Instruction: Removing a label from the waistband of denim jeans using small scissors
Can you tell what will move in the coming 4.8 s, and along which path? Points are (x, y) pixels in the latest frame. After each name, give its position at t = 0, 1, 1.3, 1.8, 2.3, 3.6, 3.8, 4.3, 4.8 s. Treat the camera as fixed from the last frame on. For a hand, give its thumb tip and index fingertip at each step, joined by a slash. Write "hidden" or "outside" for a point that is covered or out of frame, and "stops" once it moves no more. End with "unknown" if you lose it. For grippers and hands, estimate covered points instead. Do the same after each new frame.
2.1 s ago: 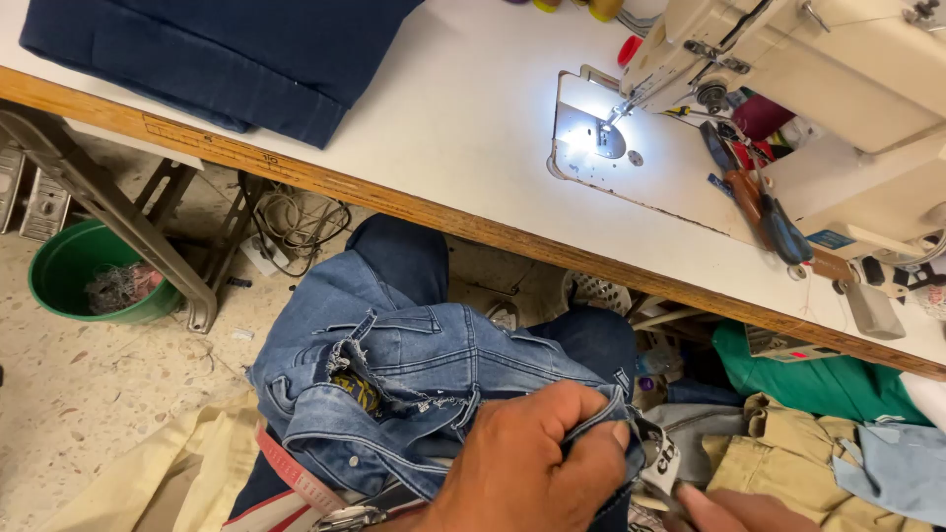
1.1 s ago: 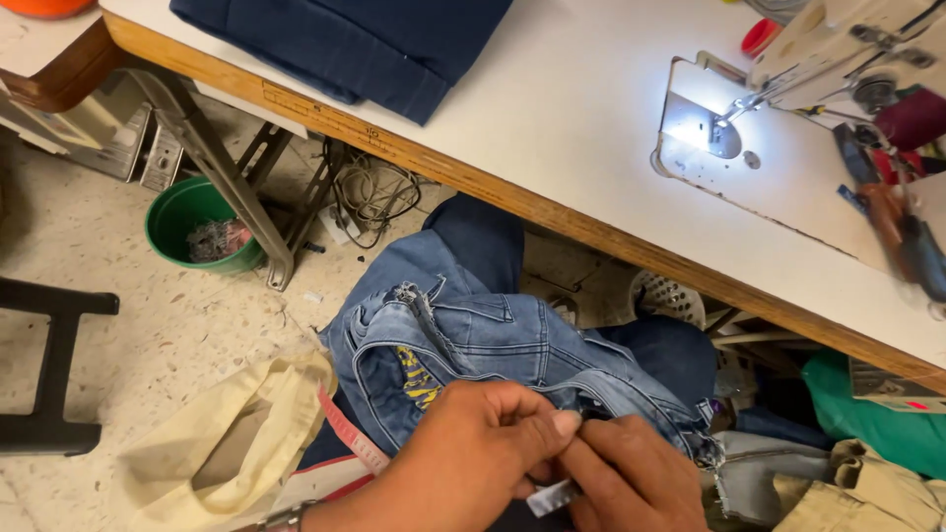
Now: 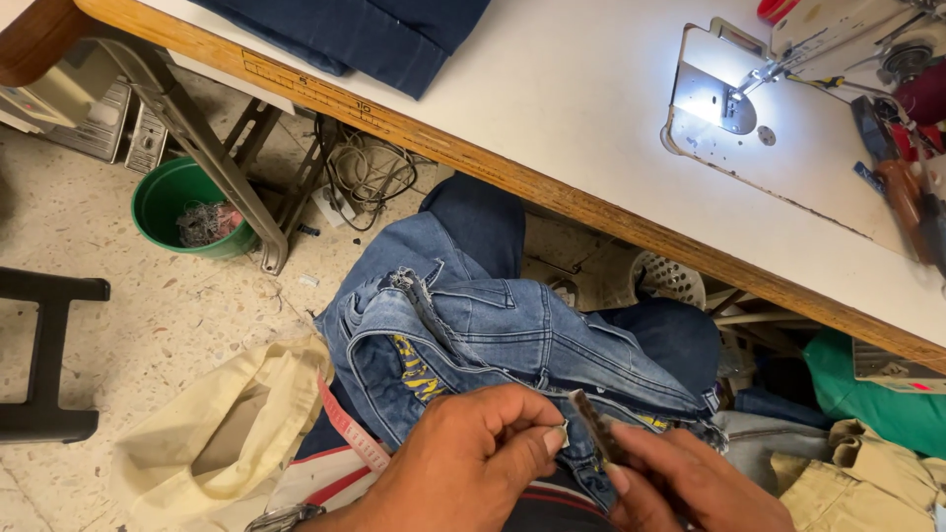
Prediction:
thin metal blade with red end: (596, 432) (586, 450) (575, 440) (570, 430) (586, 452) (613, 438) (659, 407) (613, 445) (608, 443)
black and white clothing label: (563, 434) (564, 442) (557, 438) (562, 445) (563, 442) (532, 398) (558, 409) (567, 418) (572, 423)
left hand: (553, 441)/(566, 445) (559, 443)/(565, 447) (552, 440)/(558, 443) (552, 444)/(558, 447) (554, 443)/(562, 442) (558, 423)/(549, 473) (577, 442)/(559, 489) (586, 450)/(562, 493) (588, 457)/(557, 487)
right hand: (612, 469)/(609, 413) (600, 499)/(591, 421) (591, 484)/(589, 417) (589, 475)/(590, 411) (592, 505)/(572, 458) (575, 431)/(612, 403) (616, 417)/(654, 368) (620, 478)/(630, 426) (618, 479)/(625, 432)

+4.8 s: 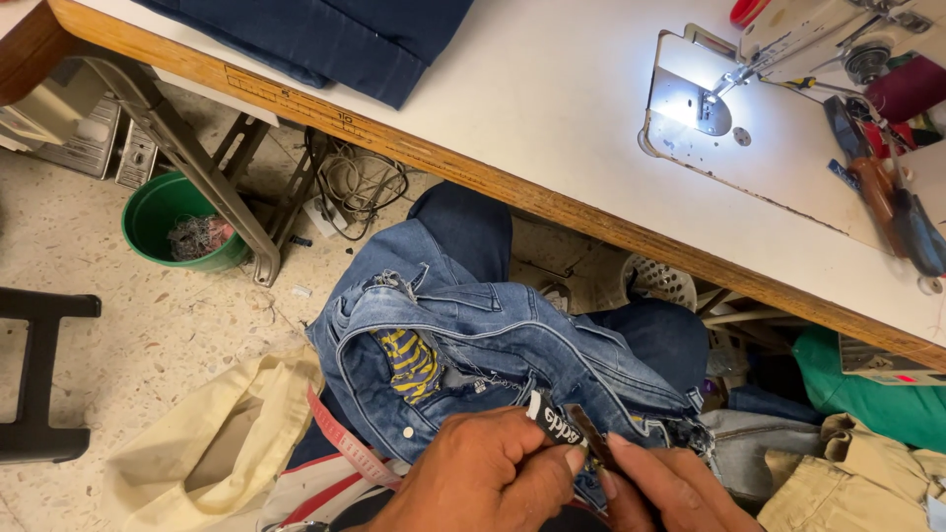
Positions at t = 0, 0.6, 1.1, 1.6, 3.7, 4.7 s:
thin metal blade with red end: (593, 440) (589, 459) (603, 461) (602, 462) hidden (848, 240)
black and white clothing label: (556, 421) (533, 412) (553, 441) (556, 449) hidden hidden
left hand: (572, 454)/(542, 485) (559, 442)/(541, 485) (571, 464)/(536, 497) (576, 476)/(545, 496) (463, 398)/(472, 396) (522, 448)/(518, 422)
right hand: (604, 476)/(608, 428) (601, 499)/(608, 460) (610, 491)/(621, 452) (609, 494)/(617, 451) (560, 482)/(556, 447) (618, 446)/(609, 420)

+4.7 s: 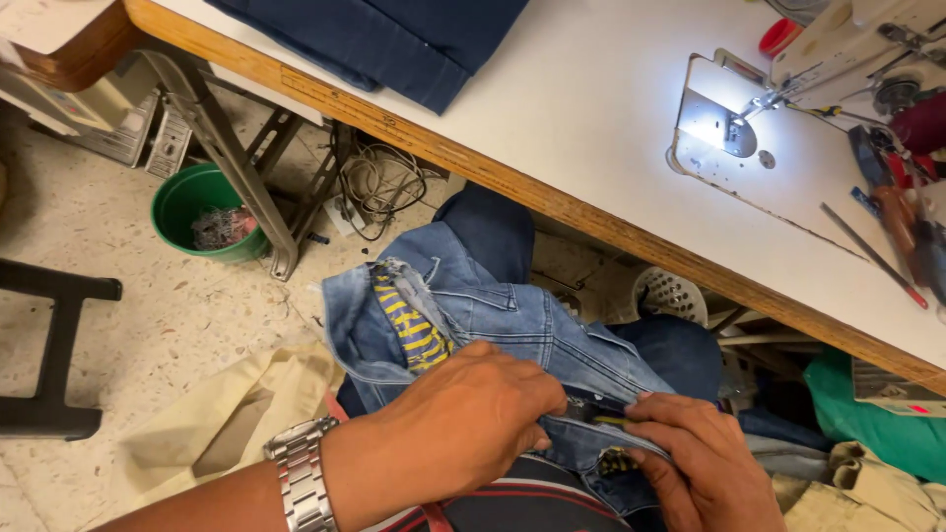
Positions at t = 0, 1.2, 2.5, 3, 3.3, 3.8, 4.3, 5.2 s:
left hand: (540, 444)/(538, 418) (557, 446)/(590, 404) (568, 441)/(603, 405) (534, 447)/(594, 390) (528, 442)/(597, 390) (548, 441)/(593, 403) (532, 445)/(587, 402) (537, 442)/(585, 410)
right hand: (632, 449)/(623, 424) (611, 456)/(599, 448) (605, 475)/(596, 436) (614, 469)/(597, 417) (591, 455)/(565, 429) (594, 445)/(582, 432) (603, 439)/(595, 430) (610, 437)/(605, 424)

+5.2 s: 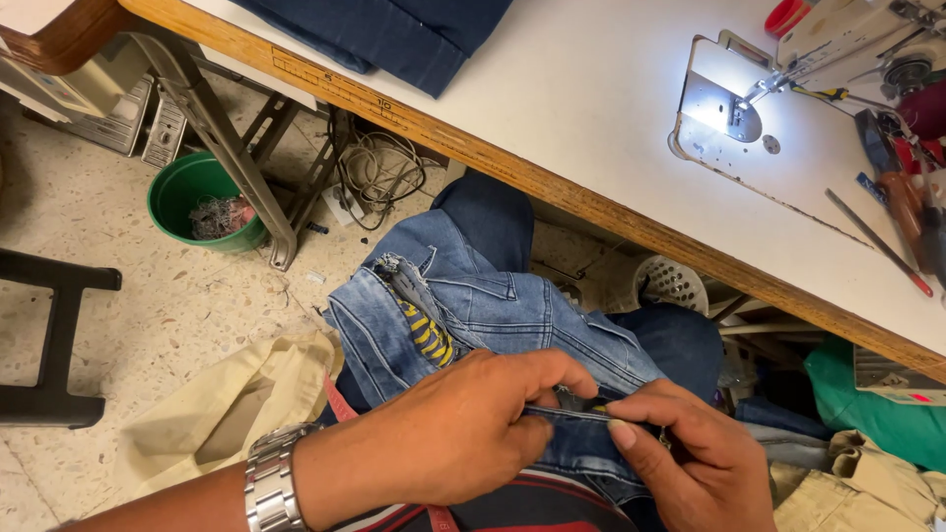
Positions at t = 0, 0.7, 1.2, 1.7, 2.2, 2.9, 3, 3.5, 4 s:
blue denim jeans: (510, 328) (511, 327) (504, 311) (496, 333) (470, 319) (474, 328) (476, 328) (477, 313) (500, 307)
left hand: (541, 429)/(590, 398) (547, 425)/(601, 383) (508, 417)/(591, 365) (546, 392)/(517, 404) (560, 273)/(552, 268) (515, 235)/(545, 249) (526, 246)/(546, 248) (573, 311)/(572, 307) (579, 311)/(577, 311)
right hand: (615, 425)/(610, 412) (592, 439)/(586, 427) (587, 426)/(585, 363) (613, 375)/(601, 382) (587, 403)/(588, 404) (630, 391)/(617, 394) (632, 394)/(618, 392) (594, 416)/(597, 400) (829, 359)/(830, 339)

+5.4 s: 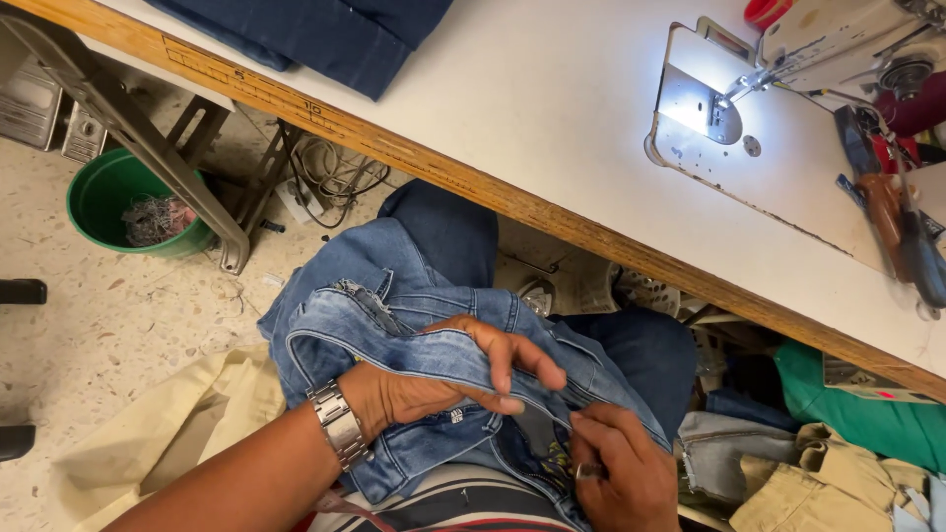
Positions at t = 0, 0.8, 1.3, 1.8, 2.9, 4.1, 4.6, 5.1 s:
blue denim jeans: (451, 340) (435, 340) (428, 339) (427, 343) (438, 349) stops
thin metal blade with red end: (587, 470) (574, 424) (548, 393) (548, 393) (537, 396) (532, 390) (535, 397) (528, 395)
left hand: (515, 412)/(502, 391) (523, 345)/(538, 385) (523, 350)/(533, 364) (521, 355)/(532, 375) (525, 371)/(525, 378) (517, 364)/(524, 365) (514, 369)/(514, 381) (515, 366)/(518, 377)
right hand: (578, 428)/(573, 418) (583, 454)/(583, 411) (557, 417)/(561, 376) (558, 416)/(562, 379) (545, 415)/(549, 383) (539, 414)/(541, 384) (545, 421)/(542, 390) (538, 417)/(536, 388)

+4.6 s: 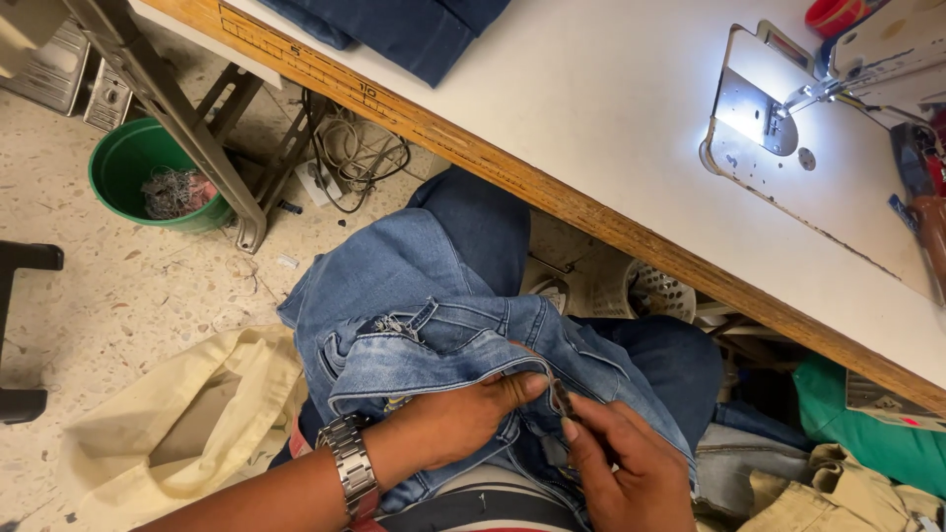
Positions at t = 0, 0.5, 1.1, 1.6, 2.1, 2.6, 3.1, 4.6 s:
blue denim jeans: (466, 352) (464, 351) (467, 354) (466, 356) (467, 354) (467, 357) (468, 360) (482, 377)
thin metal blade with red end: (563, 402) (556, 400) (556, 416) (579, 409) (568, 410) (566, 413) (562, 408) (585, 494)
left hand: (544, 372)/(541, 384) (546, 370)/(542, 380) (548, 385)/(531, 407) (548, 381)/(544, 391) (546, 385)/(543, 399) (546, 387)/(546, 407) (549, 387)/(541, 410) (564, 472)/(513, 510)
right hand: (570, 427)/(568, 396) (563, 422)/(563, 393) (561, 433)/(559, 410) (582, 431)/(585, 401) (575, 436)/(577, 399) (571, 436)/(573, 402) (564, 434)/(566, 407) (593, 522)/(583, 479)

